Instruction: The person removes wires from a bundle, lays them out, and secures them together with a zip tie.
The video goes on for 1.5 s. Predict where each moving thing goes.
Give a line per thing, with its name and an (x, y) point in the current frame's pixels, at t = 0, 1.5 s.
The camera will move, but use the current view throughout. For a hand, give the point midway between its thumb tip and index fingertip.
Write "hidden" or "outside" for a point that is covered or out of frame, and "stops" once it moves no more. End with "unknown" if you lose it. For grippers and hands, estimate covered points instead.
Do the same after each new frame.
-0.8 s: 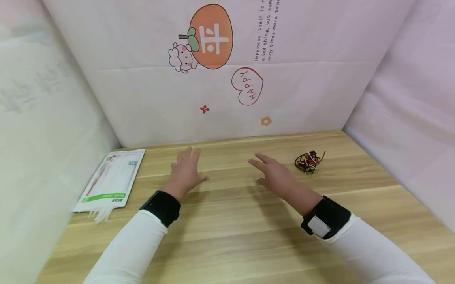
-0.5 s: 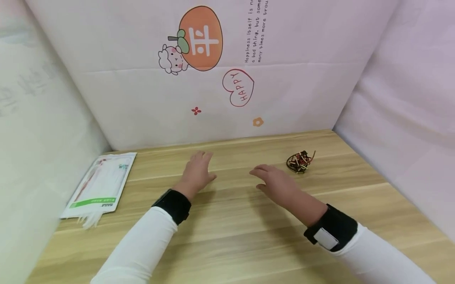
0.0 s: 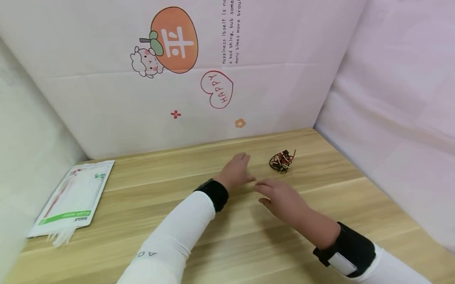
left hand: (256, 167) (289, 164)
right hand: (260, 196) (287, 203)

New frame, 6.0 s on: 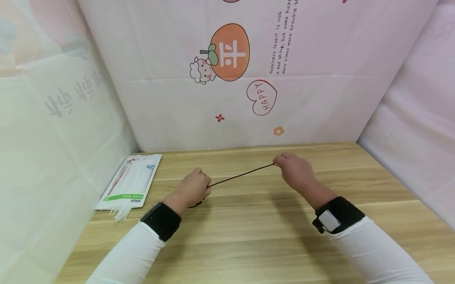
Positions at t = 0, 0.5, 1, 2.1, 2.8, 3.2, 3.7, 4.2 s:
tangled bundle of red, yellow and black wires: (199, 199) hidden hidden (186, 206) (190, 201) (188, 202) (187, 199) (189, 197)
single black wire: (241, 175) (243, 172) (247, 172) (248, 175) (250, 176) stops
left hand: (212, 189) (209, 188) (208, 189) (200, 193) stops
right hand: (280, 165) (292, 162) (298, 161) (305, 164) (310, 164) (312, 163) (316, 161) (319, 161)

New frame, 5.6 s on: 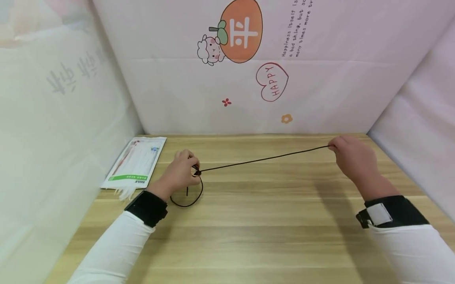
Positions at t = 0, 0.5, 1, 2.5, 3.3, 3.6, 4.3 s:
tangled bundle of red, yellow and black wires: (195, 173) (195, 176) (195, 179) (191, 177) (190, 179) (189, 181) (185, 184)
left hand: (203, 174) (203, 176) (205, 178) (197, 176) stops
right hand: (335, 147) (331, 146) (333, 148) (340, 159) (336, 155) (334, 157) (344, 161)

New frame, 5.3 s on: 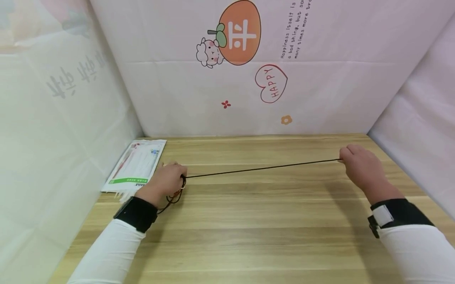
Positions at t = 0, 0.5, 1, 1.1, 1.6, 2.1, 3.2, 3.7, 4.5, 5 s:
tangled bundle of red, yellow and black wires: (179, 187) (179, 187) (180, 176) (180, 174) (179, 177) (182, 175) (186, 173) (181, 177) (184, 193) (189, 198)
single black wire: (263, 168) (263, 166) (263, 162) (264, 162) (264, 163) (268, 162) (270, 166) (276, 168) (278, 168) (281, 171)
left hand: (187, 178) (186, 176) (187, 175) (188, 173) (185, 178) (192, 172) (190, 171) (182, 172) (187, 180) (200, 191)
right hand: (348, 162) (348, 160) (346, 153) (347, 153) (348, 154) (349, 157) (353, 165) (364, 168) (364, 161) (366, 161)

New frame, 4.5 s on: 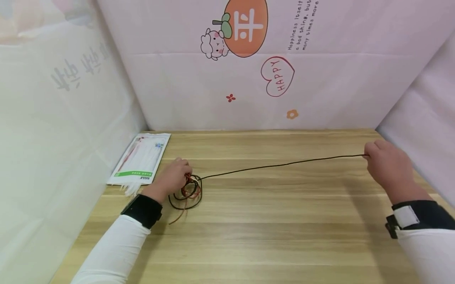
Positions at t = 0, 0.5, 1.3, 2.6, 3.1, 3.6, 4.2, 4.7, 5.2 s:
tangled bundle of red, yellow and black wires: (188, 188) (193, 193) (195, 193) (189, 174) (181, 173) (178, 175) (181, 181) (179, 181) (193, 175)
single black wire: (284, 164) (286, 167) (289, 166) (292, 160) (289, 162) (288, 163) (293, 168) (288, 171) (283, 172)
left hand: (191, 175) (204, 186) (200, 184) (197, 177) (190, 173) (185, 174) (195, 177) (189, 178) (204, 174)
right hand: (373, 158) (375, 158) (382, 155) (394, 151) (391, 160) (393, 161) (399, 163) (390, 169) (373, 174)

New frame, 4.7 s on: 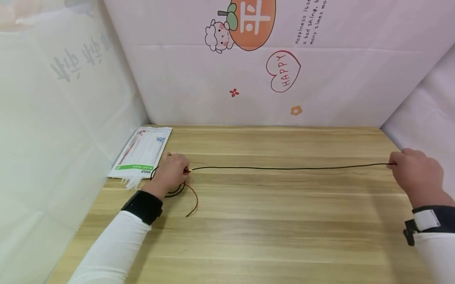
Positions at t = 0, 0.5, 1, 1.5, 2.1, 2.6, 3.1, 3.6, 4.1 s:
tangled bundle of red, yellow and black wires: (181, 177) (196, 171) (209, 173) (210, 173) (205, 171) (195, 172) (168, 170) (158, 170) (164, 170)
single black wire: (292, 169) (287, 170) (296, 168) (289, 166) (290, 166) (280, 175) (295, 170) (293, 172) (297, 172)
left hand: (191, 174) (206, 170) (219, 173) (223, 170) (210, 169) (196, 168) (174, 168) (165, 169) (213, 168)
right hand: (396, 169) (378, 174) (248, 164) (225, 166) (232, 162) (246, 163) (259, 160) (253, 166) (257, 164)

